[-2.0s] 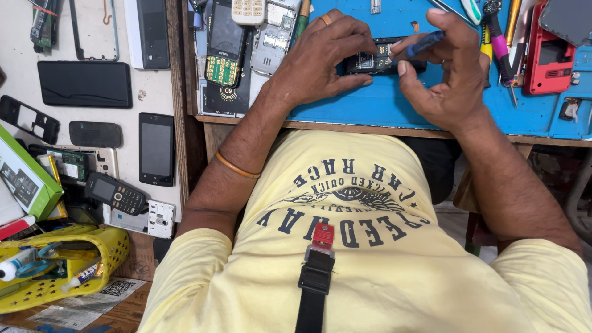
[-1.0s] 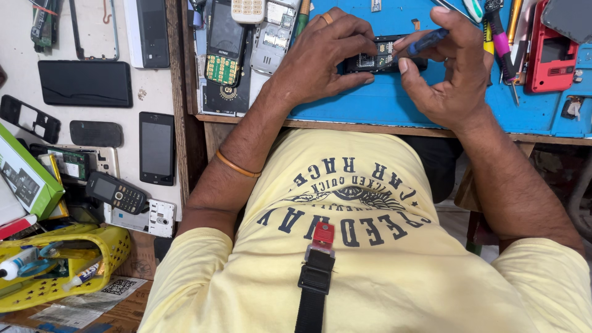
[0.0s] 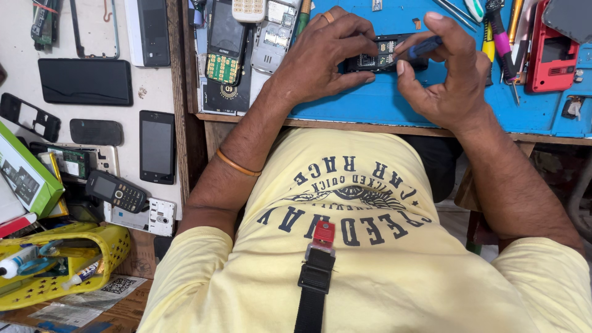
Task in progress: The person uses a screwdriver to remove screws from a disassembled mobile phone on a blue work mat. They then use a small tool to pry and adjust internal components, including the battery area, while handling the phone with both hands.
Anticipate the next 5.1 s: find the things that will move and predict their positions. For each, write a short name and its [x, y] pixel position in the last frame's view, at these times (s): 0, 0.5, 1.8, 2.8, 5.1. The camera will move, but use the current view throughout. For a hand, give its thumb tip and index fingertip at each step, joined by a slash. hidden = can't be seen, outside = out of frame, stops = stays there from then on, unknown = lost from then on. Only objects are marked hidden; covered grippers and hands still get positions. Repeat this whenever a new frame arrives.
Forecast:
black phone with open back: [385, 55] [388, 53] [397, 33] [399, 32] [415, 3]
blue-handled screwdriver: [419, 48] [431, 42] [444, 44] [422, 55] [471, 14]
left hand: [371, 82]/[371, 55] [375, 76]/[375, 65] [377, 60]/[372, 40] [373, 46]/[373, 33] [183, 48]/[173, 47]
right hand: [401, 59]/[431, 21] [409, 54]/[448, 15] [427, 51]/[471, 36] [405, 56]/[443, 56] [492, 32]/outside

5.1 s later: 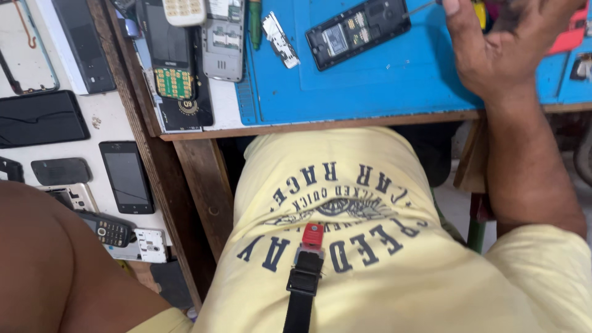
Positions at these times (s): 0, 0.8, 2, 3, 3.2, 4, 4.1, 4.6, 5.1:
black phone with open back: [358, 31] [358, 31] [345, 59] [342, 60] [342, 58] [332, 66] stops
blue-handled screwdriver: [431, 6] outside [373, 8] [353, 10] [352, 6] [338, 22] [339, 20] [332, 36] [328, 34]
left hand: [119, 83]/[107, 83] [319, 69]/outside [318, 95]/[308, 43] [317, 95]/[306, 42] [318, 94]/[306, 41] [310, 101]/[298, 52] stops
right hand: [457, 21]/outside [428, 10]/outside [360, 25]/outside [330, 28]/outside [336, 28]/outside [325, 39]/outside [329, 37]/outside [323, 50]/[339, 14] [323, 52]/[323, 8]

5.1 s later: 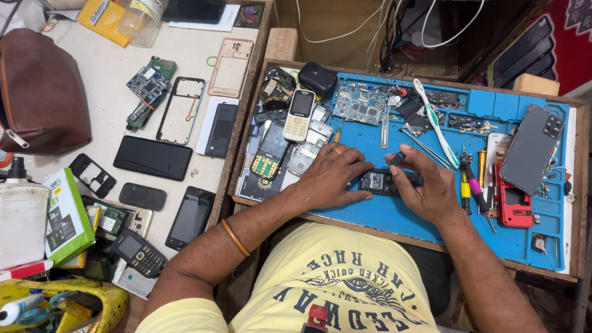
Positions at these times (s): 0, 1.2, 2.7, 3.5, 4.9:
blue-handled screwdriver: [398, 159] [409, 159] [416, 153] [416, 153] [404, 155]
right hand: [390, 169]/[401, 145] [398, 164]/[418, 143] [409, 163]/[426, 134] [408, 163]/[426, 136] [392, 163]/[422, 143]

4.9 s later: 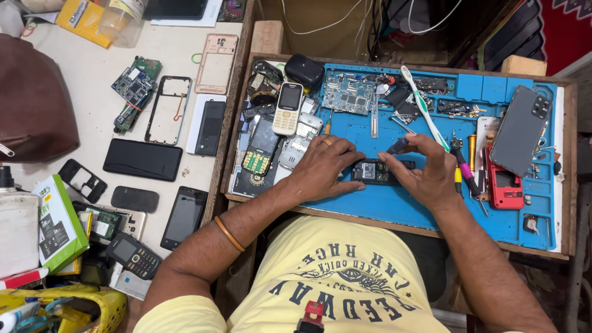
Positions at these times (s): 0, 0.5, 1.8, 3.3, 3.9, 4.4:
right hand: [384, 156]/[413, 135] [384, 156]/[407, 135] [385, 155]/[400, 129] [380, 156]/[396, 131] [383, 153]/[402, 127] [387, 149]/[413, 122]

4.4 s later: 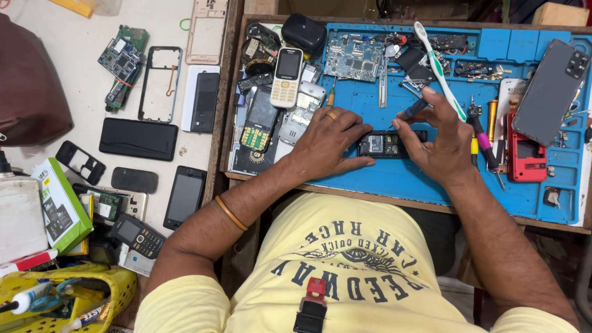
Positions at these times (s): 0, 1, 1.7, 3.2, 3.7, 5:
blue-handled screwdriver: [410, 112] [411, 111] [413, 109] [414, 112] [413, 112] [464, 130]
left hand: [371, 164]/[368, 129] [373, 166]/[375, 110] [373, 168]/[375, 104] [372, 167]/[371, 130] [372, 167]/[371, 130] [375, 155]/[372, 121]
right hand: [396, 122]/[427, 90] [397, 125]/[427, 90] [399, 124]/[428, 89] [402, 123]/[432, 90] [401, 123]/[427, 94] [446, 144]/[493, 105]

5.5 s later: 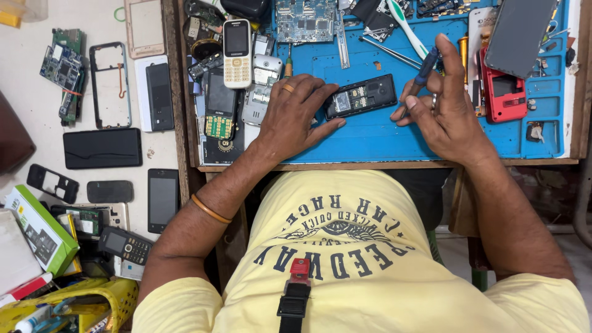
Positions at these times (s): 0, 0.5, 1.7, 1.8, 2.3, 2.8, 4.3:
black phone with open back: [361, 97] [363, 98] [362, 98] [360, 98] [354, 98] [368, 99] [347, 114]
blue-handled screwdriver: [423, 76] [431, 68] [433, 66] [433, 66] [434, 61] [413, 70] [447, 114]
left hand: [342, 124]/[333, 87] [343, 125]/[337, 86] [342, 128]/[337, 83] [342, 129]/[338, 79] [331, 126]/[324, 70] [333, 133]/[330, 77] [312, 102]/[320, 79]
right hand: [411, 98]/[444, 41] [419, 95]/[456, 46] [420, 92]/[453, 43] [422, 90]/[451, 44] [411, 85]/[407, 74] [410, 90]/[403, 100] [369, 161]/[366, 148]

